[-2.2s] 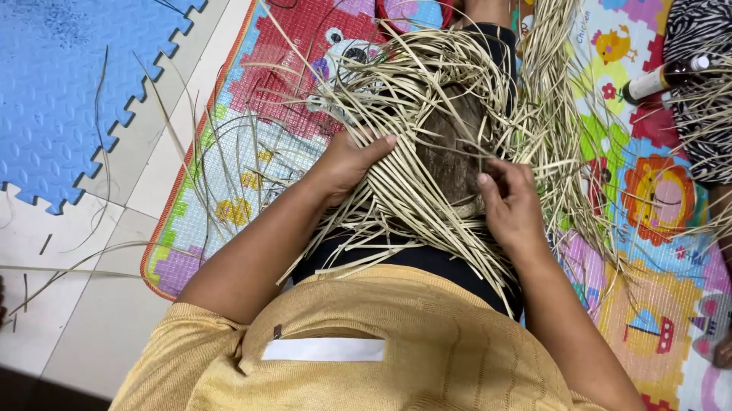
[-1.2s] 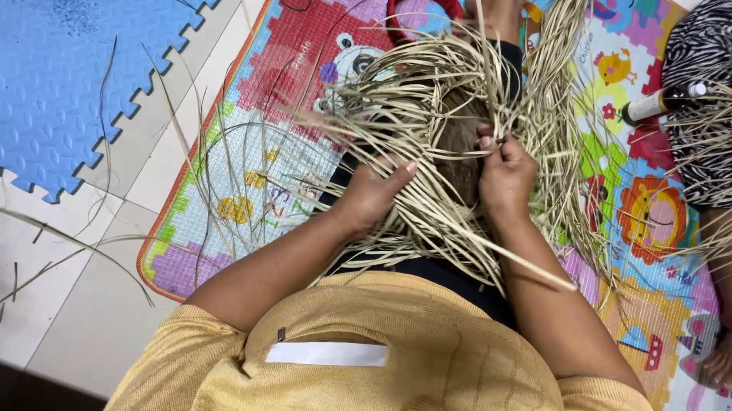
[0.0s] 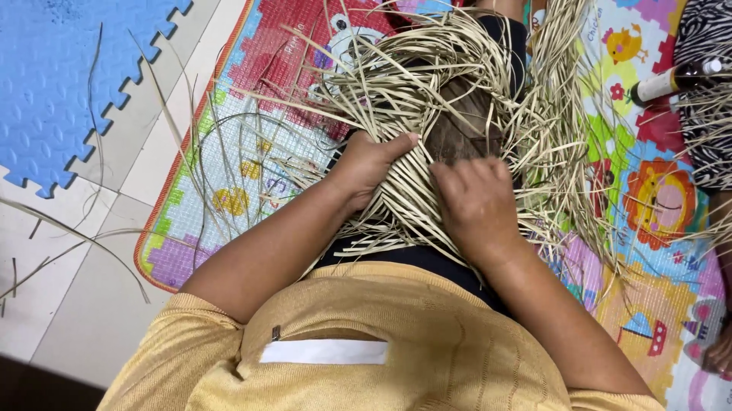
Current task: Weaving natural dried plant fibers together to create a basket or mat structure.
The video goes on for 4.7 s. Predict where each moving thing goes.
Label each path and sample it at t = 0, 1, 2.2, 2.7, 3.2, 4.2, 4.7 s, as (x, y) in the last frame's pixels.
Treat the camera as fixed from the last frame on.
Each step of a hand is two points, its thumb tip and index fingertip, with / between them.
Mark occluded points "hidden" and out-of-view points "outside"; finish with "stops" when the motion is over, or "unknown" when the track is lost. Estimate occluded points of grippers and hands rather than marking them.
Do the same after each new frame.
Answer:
left hand: (407, 140)/(398, 149) (423, 150)/(413, 154) (421, 153)/(420, 151) (415, 144)/(401, 144) (413, 141)/(402, 140) (417, 146)/(404, 168) (421, 145)/(412, 149)
right hand: (437, 179)/(433, 165) (434, 129)/(432, 132) (393, 75)/(392, 72) (474, 104)/(489, 68) (441, 141)/(434, 134) (426, 145)/(414, 127) (426, 138)/(422, 131)

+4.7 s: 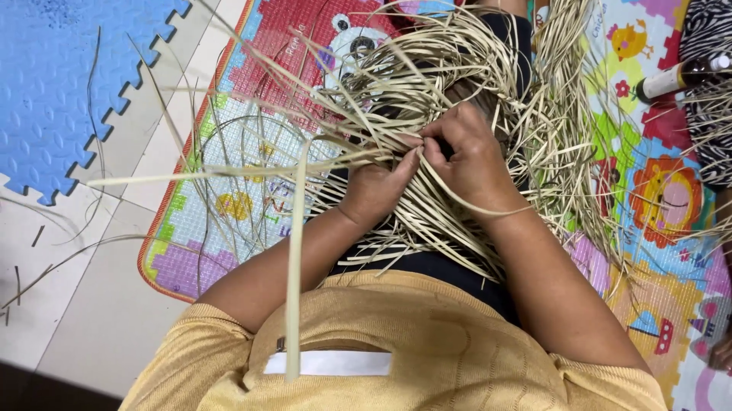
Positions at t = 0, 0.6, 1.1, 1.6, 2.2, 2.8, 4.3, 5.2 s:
left hand: (423, 150)/(414, 153) (420, 154)/(412, 148) (413, 147)/(401, 176) (410, 143)/(407, 152) (417, 145)/(409, 147) (415, 140)/(405, 143) (399, 161)/(391, 168) (397, 164)/(400, 163)
right hand: (428, 142)/(424, 135) (431, 141)/(425, 134) (429, 140)/(429, 138) (505, 86)/(502, 89) (457, 147)/(449, 138) (427, 157)/(431, 148) (326, 274)/(334, 268) (446, 186)/(451, 160)

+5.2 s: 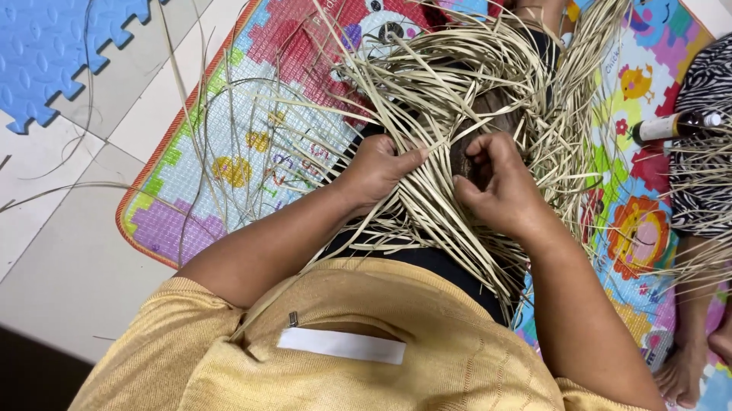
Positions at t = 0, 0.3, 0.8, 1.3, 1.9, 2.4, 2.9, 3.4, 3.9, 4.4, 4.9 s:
left hand: (418, 157)/(418, 157) (423, 159)/(425, 157) (426, 159)/(418, 182) (428, 152)/(415, 174) (422, 167)/(409, 177) (430, 155)/(428, 162) (434, 150)/(418, 172) (442, 152)/(432, 161) (439, 157)/(430, 160) (439, 149)/(441, 148) (438, 149)/(433, 146)
right hand: (460, 190)/(471, 165) (451, 184)/(479, 156) (442, 159)/(437, 148) (441, 180)/(444, 172) (413, 150)/(423, 132) (451, 152)/(438, 142) (458, 174)/(447, 170) (433, 127)/(436, 117) (456, 145)/(451, 142) (458, 149)/(449, 148) (449, 138)/(451, 138)

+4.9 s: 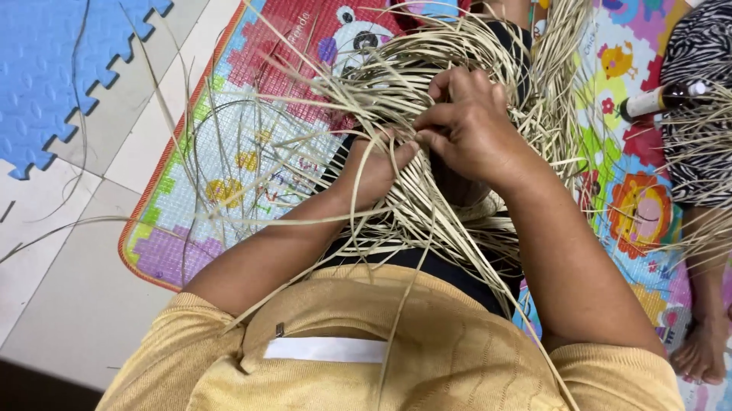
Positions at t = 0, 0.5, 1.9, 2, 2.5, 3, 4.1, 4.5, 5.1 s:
left hand: (411, 149)/(408, 146) (415, 147)/(413, 147) (414, 136)/(412, 136) (412, 133)/(410, 133) (418, 146)/(402, 140) (266, 52)/(287, 70) (378, 177)/(378, 178) (376, 178)/(380, 175) (378, 174)/(383, 171)
right hand: (417, 137)/(420, 137) (438, 159)/(424, 156) (424, 115)/(433, 121) (432, 130)/(440, 134) (432, 176)/(417, 187) (465, 212)/(455, 224) (427, 189)/(441, 167) (383, 170)/(383, 168) (389, 184)/(392, 179)

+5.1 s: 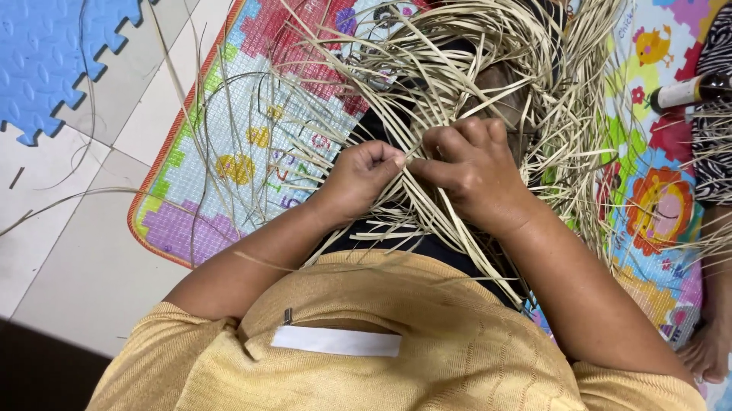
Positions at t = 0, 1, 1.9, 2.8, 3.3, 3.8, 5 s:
left hand: (402, 160)/(407, 157) (403, 161)/(404, 161) (407, 158)/(408, 164) (413, 157)/(412, 157) (409, 152)/(414, 151) (415, 157)/(415, 151) (419, 148)/(414, 156)
right hand: (414, 172)/(417, 167) (410, 154)/(410, 156) (417, 158)/(416, 151) (422, 157)/(423, 145) (428, 162)/(425, 159) (399, 161)/(418, 135) (447, 105)/(450, 115)

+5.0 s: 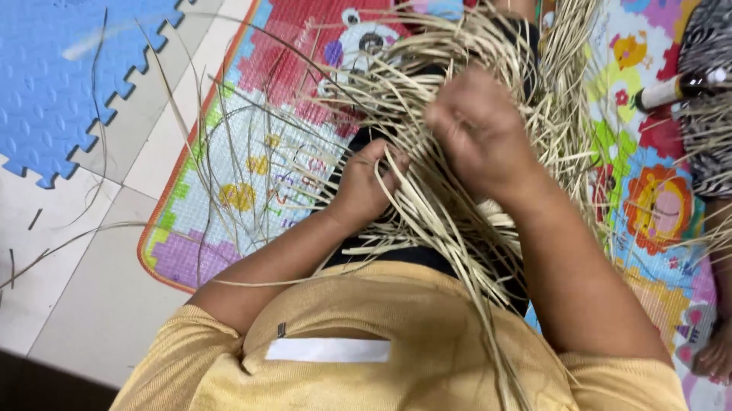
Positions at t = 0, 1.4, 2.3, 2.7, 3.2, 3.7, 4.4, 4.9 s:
left hand: (407, 156)/(403, 163) (425, 136)/(412, 139) (435, 135)/(424, 137) (431, 131)/(423, 137) (430, 130)/(423, 133) (422, 132)/(418, 135) (407, 112)/(399, 133) (401, 148)/(397, 147)
right hand: (425, 114)/(429, 122) (449, 238)/(449, 242) (432, 113)/(437, 124) (449, 40)/(441, 34) (437, 133)/(429, 126) (434, 143)/(436, 136) (350, 236)/(344, 230) (347, 249)/(343, 242)

